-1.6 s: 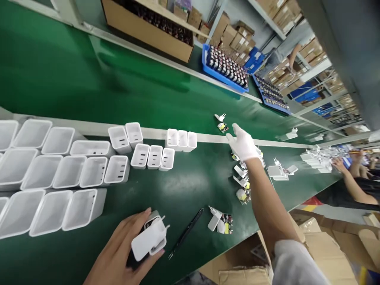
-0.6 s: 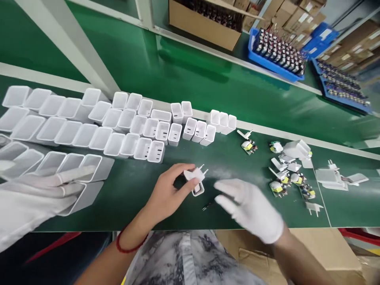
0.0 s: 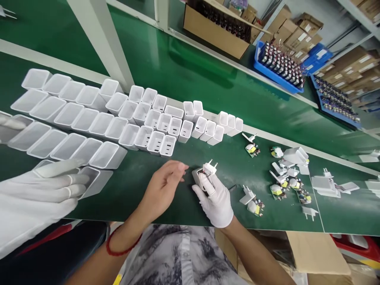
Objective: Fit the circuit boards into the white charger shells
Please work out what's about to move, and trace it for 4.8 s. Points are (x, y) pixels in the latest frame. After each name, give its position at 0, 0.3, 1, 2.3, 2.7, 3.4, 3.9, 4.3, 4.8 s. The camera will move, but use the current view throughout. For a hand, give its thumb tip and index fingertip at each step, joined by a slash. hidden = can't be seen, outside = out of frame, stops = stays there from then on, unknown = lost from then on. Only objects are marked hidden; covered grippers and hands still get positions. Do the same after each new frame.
white charger with plug cap: (203, 177) (203, 166) (199, 161) (251, 156) (249, 146) (260, 105) (285, 113) stops
circuit board with plug cap: (252, 148) (252, 148) (252, 148) (252, 148) (252, 148) (252, 148) (250, 146) (262, 144) (220, 164)
white charger shell: (238, 126) (238, 126) (238, 126) (238, 126) (238, 126) (238, 126) (243, 124) (218, 169) (206, 167)
left hand: (182, 165)/(189, 173) (179, 192)/(184, 189) (203, 181)/(202, 161) (192, 173)/(199, 167) (206, 163)/(214, 160) (235, 136)/(239, 131) (243, 131)/(241, 132) (218, 178)/(219, 177) (207, 176)/(207, 156)
right hand: (199, 185)/(199, 170) (209, 180)/(211, 165) (208, 170)/(206, 158) (247, 155)/(234, 149) (248, 148)/(235, 146) (258, 102)/(262, 99) (247, 152)/(252, 134) (256, 145)/(261, 128) (226, 177)/(234, 139)

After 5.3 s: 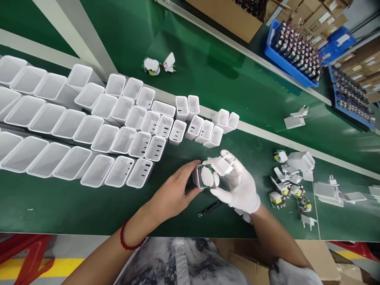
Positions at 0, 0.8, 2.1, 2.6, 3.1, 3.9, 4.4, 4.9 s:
circuit board with plug cap: (208, 177) (208, 174) (203, 171) hidden hidden (199, 164) (206, 163) hidden
white charger shell: (198, 177) (197, 176) (198, 175) hidden hidden (200, 171) (209, 167) (252, 106)
right hand: (212, 191)/(223, 153) (209, 191)/(218, 157) (204, 192)/(206, 171) (174, 211)/(175, 176) unknown

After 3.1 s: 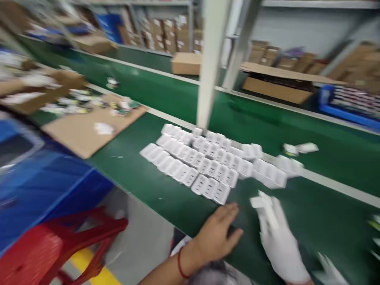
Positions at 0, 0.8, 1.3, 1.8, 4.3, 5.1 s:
white charger shell: hidden (276, 200) (291, 200) (319, 153) (372, 186) (372, 186)
circuit board with plug cap: (291, 150) (291, 150) (291, 150) hidden (317, 213) (295, 198)
white charger shell: (279, 179) (279, 179) (279, 179) (279, 179) (267, 226) (263, 227)
left hand: (241, 234)/(241, 210) (260, 216)/(254, 190) (262, 218)/(268, 204) (281, 203)/(283, 188) (268, 216)/(276, 207) (259, 232)/(266, 211)

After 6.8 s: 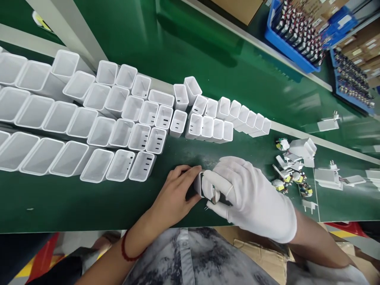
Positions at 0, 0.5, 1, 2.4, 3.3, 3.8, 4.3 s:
circuit board with plug cap: (210, 187) (208, 184) (208, 185) (198, 173) (203, 175) hidden hidden
white charger shell: (200, 184) (199, 183) (201, 185) (202, 178) (209, 181) (282, 163) hidden
left hand: (196, 191)/(202, 168) (197, 192)/(202, 168) (196, 191)/(202, 169) (192, 178)/(195, 164) (206, 177)/(206, 172) (238, 189)/(236, 179) (230, 180)/(229, 172)
right hand: (211, 193)/(211, 190) (210, 194)/(210, 185) (216, 210)/(218, 192) (206, 177)/(204, 162) (207, 185)/(206, 161) (296, 151)/(271, 143) unknown

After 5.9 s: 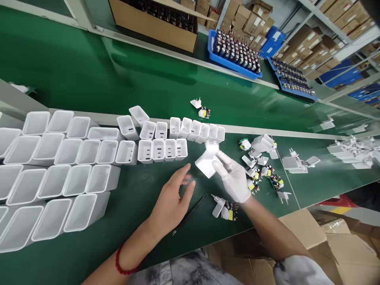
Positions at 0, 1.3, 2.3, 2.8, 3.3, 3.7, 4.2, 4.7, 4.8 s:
white charger shell: (207, 164) (227, 158) (202, 190) (192, 195) (131, 243) hidden hidden hidden hidden
circuit board with yellow transformer: (204, 112) (204, 112) (247, 113) (248, 115) (228, 155) stops
black tweezers: (191, 213) (191, 213) (191, 213) (191, 213) (191, 213) (177, 224) (138, 237) (145, 226) (148, 274)
left hand: (193, 182)/(190, 166) (183, 198)/(188, 193) (205, 191)/(199, 175) (164, 186)/(167, 185) (108, 177)/(145, 170) (37, 187)/(101, 174) unknown
right hand: (212, 163)/(211, 149) (238, 154)/(231, 144) (242, 117)/(242, 116) (244, 124)/(248, 111) (204, 201)/(199, 196) (188, 235)/(178, 230) (183, 268)/(141, 260) (182, 253)/(158, 239) (181, 273)/(158, 268)

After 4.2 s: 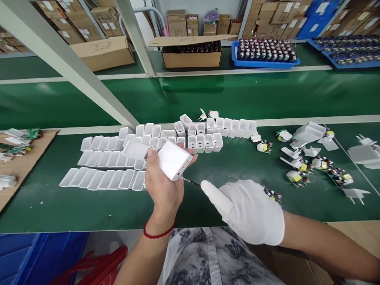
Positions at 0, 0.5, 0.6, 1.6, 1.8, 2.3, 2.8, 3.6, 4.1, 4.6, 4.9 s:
white charger shell: (174, 161) (185, 160) (186, 159) (250, 156) (271, 116) (277, 101) (291, 101) stops
black tweezers: (198, 184) (200, 182) (207, 202) (233, 163) (236, 159) stops
white charger shell: (218, 141) (218, 141) (218, 141) (218, 141) (218, 141) (217, 140) (213, 176) (199, 183) stops
circuit board with plug cap: (213, 115) (213, 115) (213, 115) (213, 115) (213, 115) (213, 115) (273, 80) (197, 181) (200, 177) (203, 180) (202, 181)
left hand: (152, 147)/(176, 144) (161, 146)/(185, 147) (165, 143)/(185, 146) (255, 170)/(236, 130) (238, 154)/(234, 136) (217, 143)/(220, 142) (210, 184)/(217, 184) (196, 191)/(192, 172) (194, 189)/(192, 171) stops
right hand: (228, 202)/(204, 182) (226, 196)/(209, 186) (227, 198)/(212, 197) (247, 163)/(239, 156) (270, 118)/(266, 113) (272, 106)/(273, 99) (261, 108)/(267, 108) (207, 176)/(204, 155) (201, 193)/(209, 147) (201, 189)/(195, 155) (199, 188)/(193, 154)

